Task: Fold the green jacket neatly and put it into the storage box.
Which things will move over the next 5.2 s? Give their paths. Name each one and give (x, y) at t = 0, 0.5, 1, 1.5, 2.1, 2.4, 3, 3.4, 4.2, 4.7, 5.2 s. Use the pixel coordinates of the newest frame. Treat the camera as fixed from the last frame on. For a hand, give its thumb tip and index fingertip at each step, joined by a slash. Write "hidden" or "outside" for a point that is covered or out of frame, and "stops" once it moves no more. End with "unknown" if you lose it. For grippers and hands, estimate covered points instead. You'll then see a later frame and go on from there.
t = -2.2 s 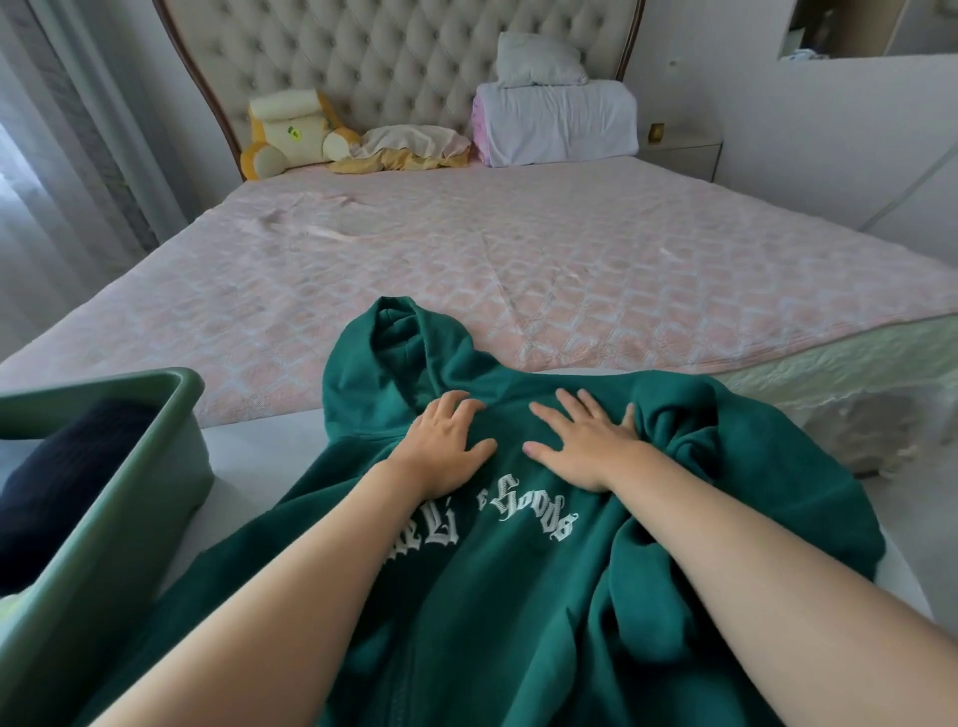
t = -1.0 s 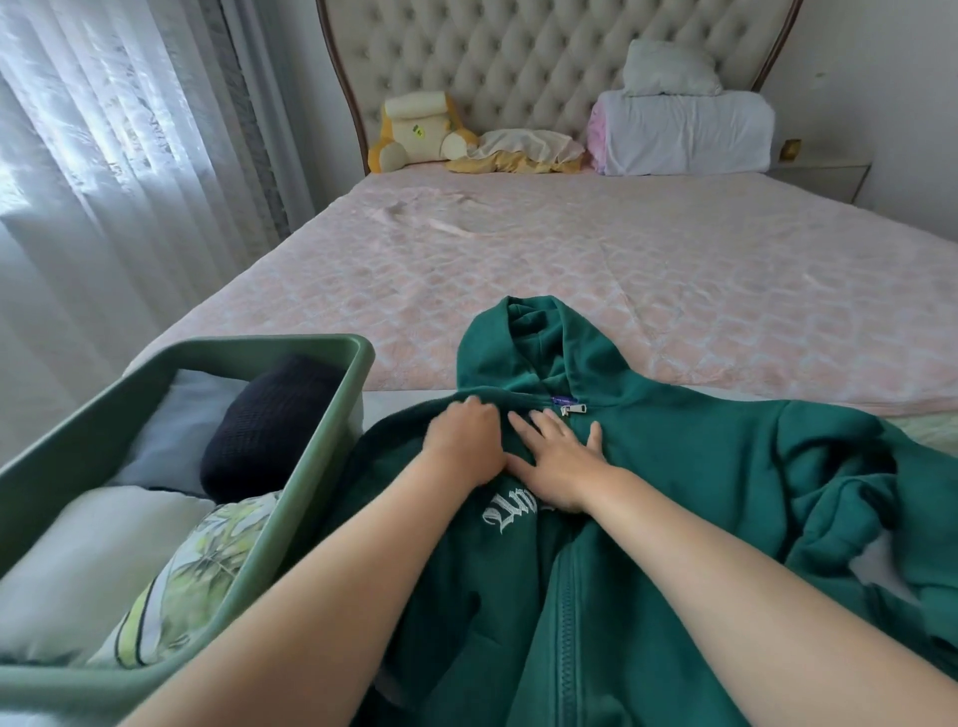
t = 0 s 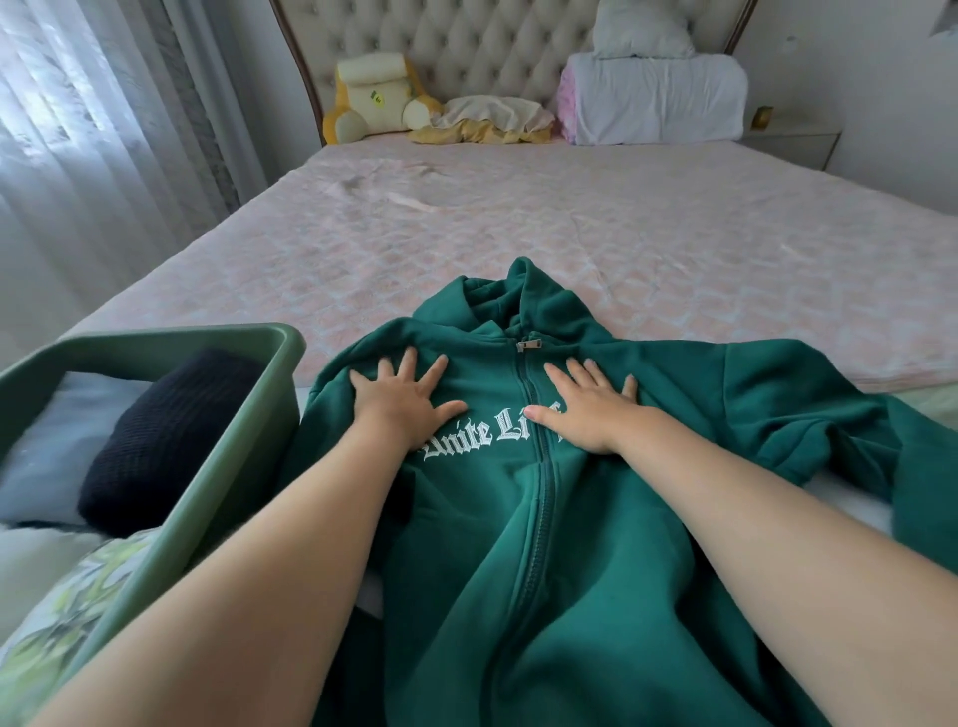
green zip-up hooded jacket: (546, 502) (576, 604) (567, 607) (575, 554) (594, 513) (594, 510) (626, 509) (616, 556) outside (538, 704) outside
left hand: (466, 400)/(442, 353) (464, 469)/(456, 459) outside (403, 658)/(433, 634) (500, 535)/(518, 508) (512, 462)/(500, 377) (601, 556)/(655, 484) (486, 451)/(519, 487) outside outside outside
right hand: (526, 405)/(549, 362) (519, 533)/(516, 535) outside/(536, 654) (652, 530)/(624, 501) (560, 623)/(553, 521) (635, 530)/(615, 476) (678, 469)/(694, 521) (669, 488)/(649, 474) outside outside outside

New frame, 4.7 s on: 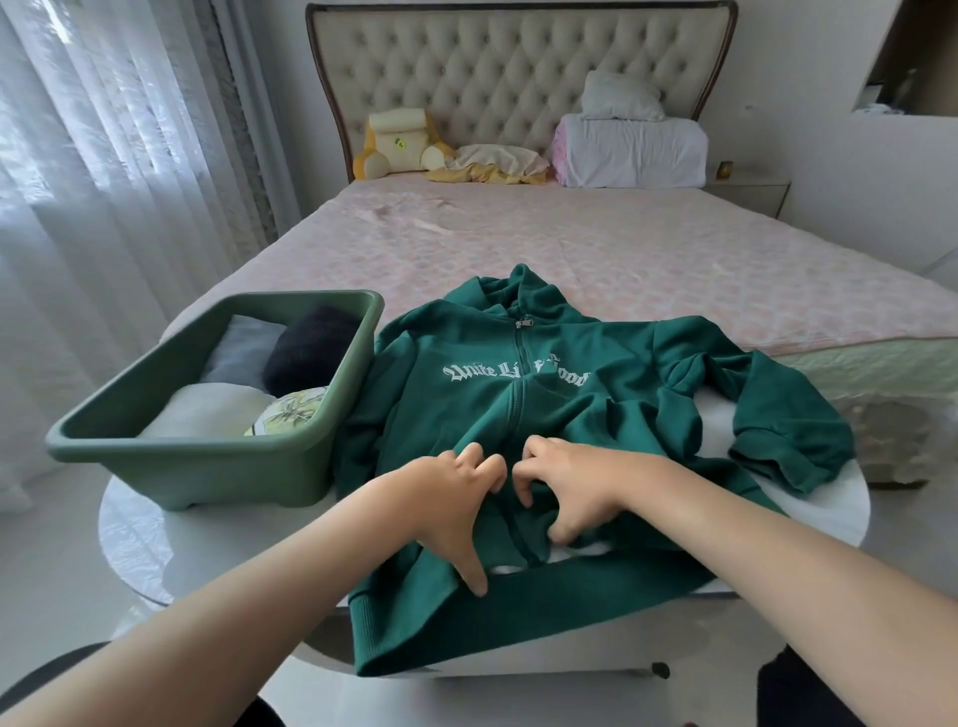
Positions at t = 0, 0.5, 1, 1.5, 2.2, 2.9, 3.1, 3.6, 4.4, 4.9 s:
green zip-up hooded jacket: (524, 435) (561, 455) (559, 484) (556, 474) (572, 479) (576, 489) (577, 501) (568, 498) (560, 492) (551, 465)
left hand: (482, 592)/(493, 487) (563, 549)/(576, 551) (638, 444)/(639, 421) (604, 453)/(591, 402) (648, 438)/(659, 403) (598, 469)/(574, 415) (597, 482)/(575, 433) (511, 439)/(502, 382) (505, 371)/(497, 361) (482, 316)/(464, 319)
right hand: (549, 536)/(528, 501) (614, 498)/(624, 520) (722, 441)/(722, 449) (707, 443)/(691, 418) (810, 444)/(806, 450) (679, 435)/(696, 429) (637, 467)/(598, 416) (578, 420)/(571, 412) (542, 369)/(535, 358) (563, 321)/(549, 307)

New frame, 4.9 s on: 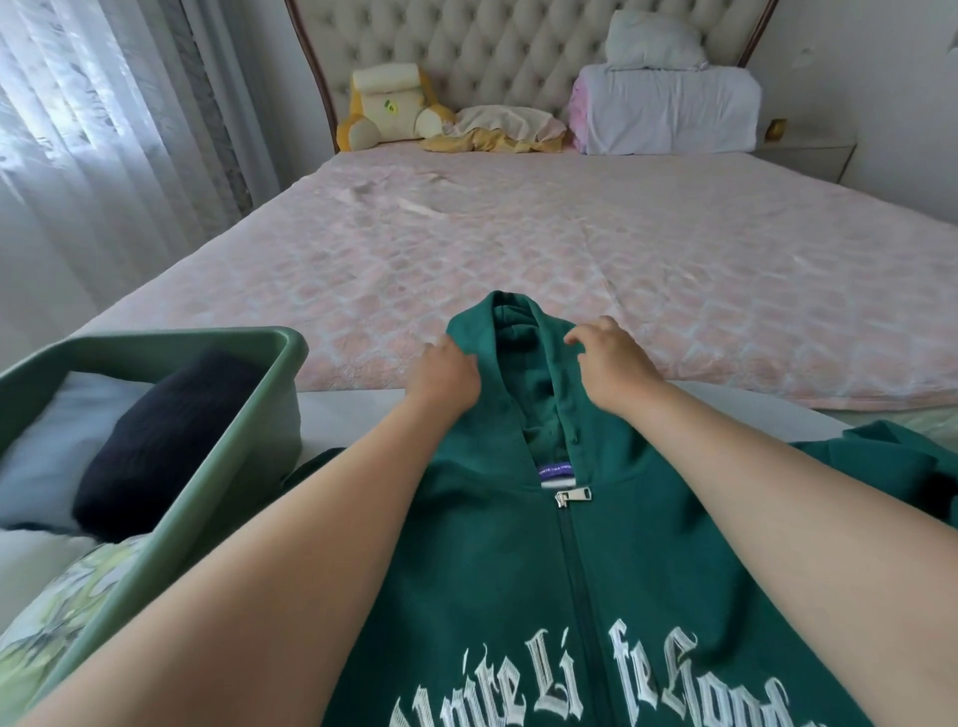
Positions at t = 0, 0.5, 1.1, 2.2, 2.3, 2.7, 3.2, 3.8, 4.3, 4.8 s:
green zip-up hooded jacket: (576, 600) (581, 597) outside outside outside outside outside outside outside outside
left hand: (471, 356)/(446, 357) (460, 340)/(463, 341) (407, 586)/(494, 592) (509, 726)/(515, 717) outside (449, 599)/(510, 557) (373, 548)/(443, 514) (575, 567)/(580, 538) (529, 588)/(589, 557) outside
right hand: (595, 362)/(572, 338) (599, 366)/(580, 339) (773, 570)/(661, 607) (658, 710)/(739, 682) (670, 688)/(628, 648) outside/(655, 716) outside/(505, 681) (700, 635)/(667, 583) (667, 554)/(688, 576) (786, 682)/(749, 695)

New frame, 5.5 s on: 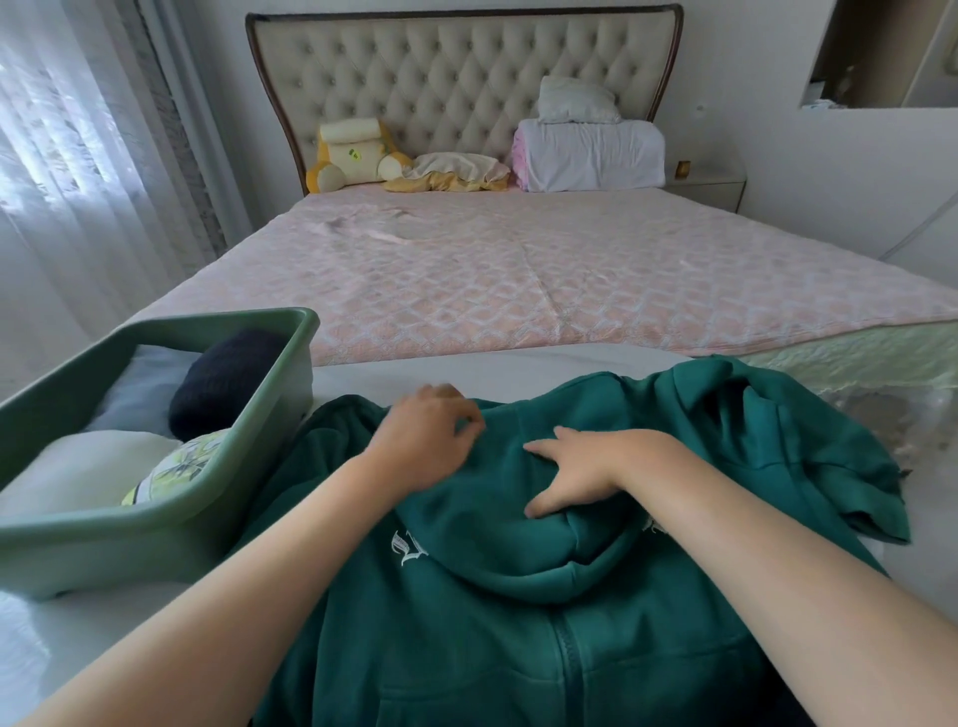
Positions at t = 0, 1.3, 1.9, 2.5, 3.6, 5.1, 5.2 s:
green zip-up hooded jacket: (554, 570) (535, 537) (544, 546) (548, 553) (500, 541) (554, 538) (550, 541)
left hand: (478, 423)/(478, 428) (498, 433)/(486, 394) (545, 485)/(525, 445) (523, 500)/(501, 441) (294, 408)/(309, 382) (405, 534)/(388, 540) (397, 546)/(376, 566)
right hand: (522, 510)/(527, 443) (525, 414)/(537, 383) (528, 435)/(509, 420) (517, 464)/(531, 424) (326, 495)/(286, 494) (446, 428)/(405, 424) (458, 477)/(423, 491)

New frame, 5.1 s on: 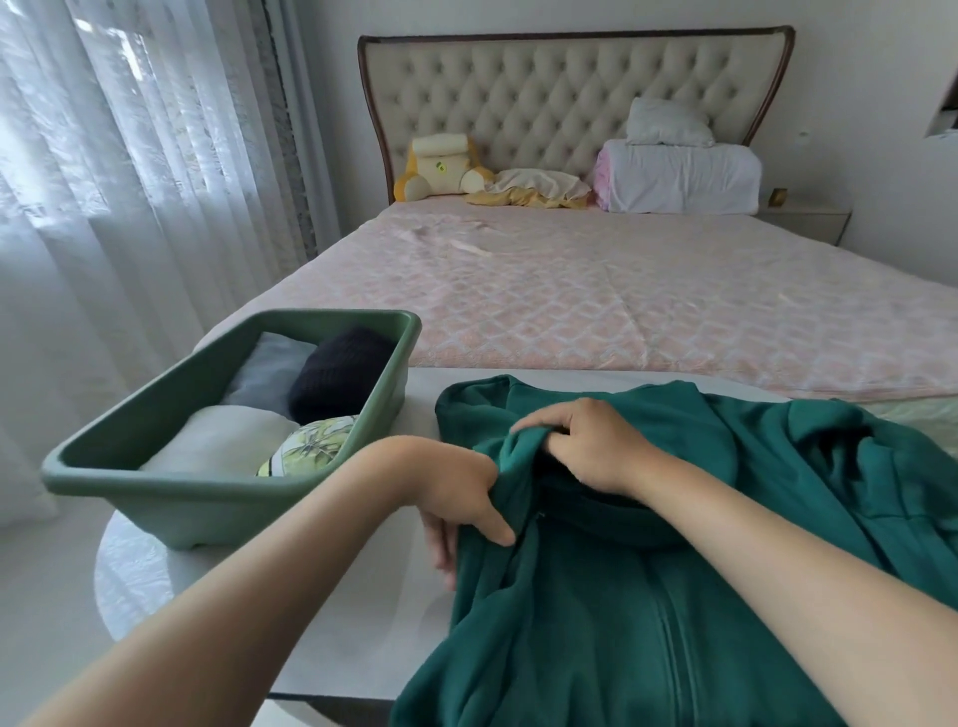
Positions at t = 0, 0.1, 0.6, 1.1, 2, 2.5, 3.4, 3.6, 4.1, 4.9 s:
left hand: (509, 541)/(487, 544) (506, 552)/(480, 568) (460, 450)/(451, 461) (517, 338)/(523, 342) (506, 387)/(497, 399) (474, 337)/(477, 342) (546, 474)/(583, 469) (493, 452)/(510, 450) (499, 458)/(526, 468) (565, 451)/(571, 451)
right hand: (547, 442)/(508, 434) (559, 493)/(523, 501) (504, 499)/(504, 473) (550, 404)/(562, 424) (543, 398)/(528, 396) (573, 374)/(570, 371) (631, 425)/(618, 420) (631, 443)/(621, 430) (664, 464)/(654, 475) (648, 504)/(640, 475)

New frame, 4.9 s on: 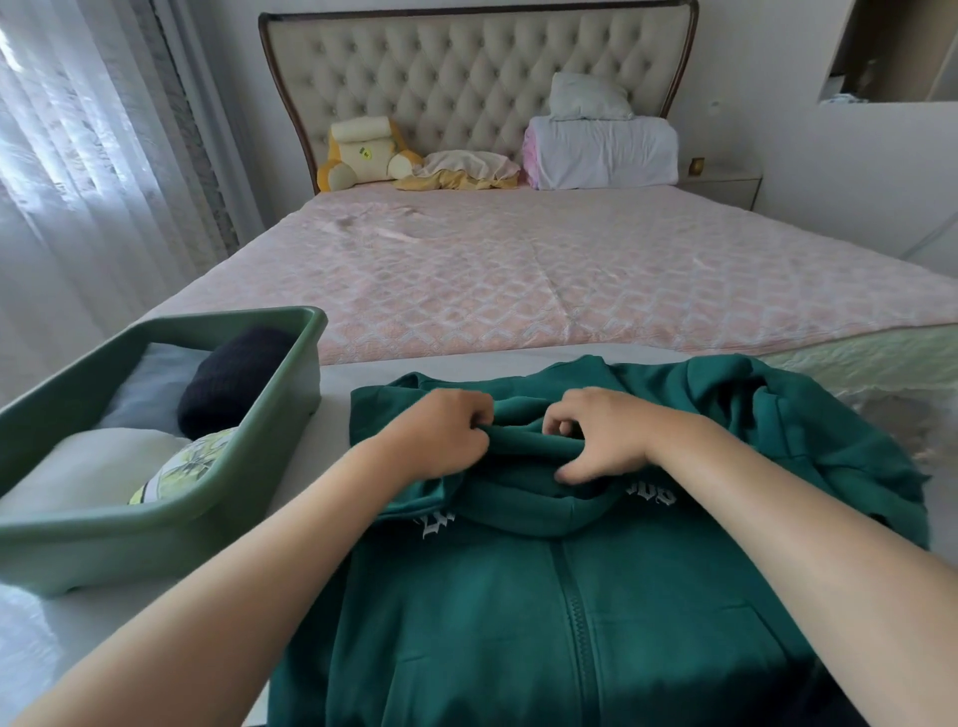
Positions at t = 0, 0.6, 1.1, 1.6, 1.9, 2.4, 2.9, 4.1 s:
green zip-up hooded jacket: (561, 547) (566, 551) (555, 534) (554, 525) (536, 504) (515, 497) (512, 507) (549, 515)
left hand: (471, 435)/(475, 435) (454, 395)/(477, 400) (434, 393)/(431, 383) (401, 392)/(427, 375) (405, 359)/(416, 354) (422, 355)/(432, 335) (415, 472)/(432, 410) (564, 426)/(555, 390)
right hand: (557, 478)/(550, 449) (570, 410)/(554, 407) (585, 373)/(607, 371) (552, 410)/(545, 384) (534, 390)/(537, 370) (516, 379)/(525, 353) (559, 457)/(526, 402) (640, 368)/(643, 386)

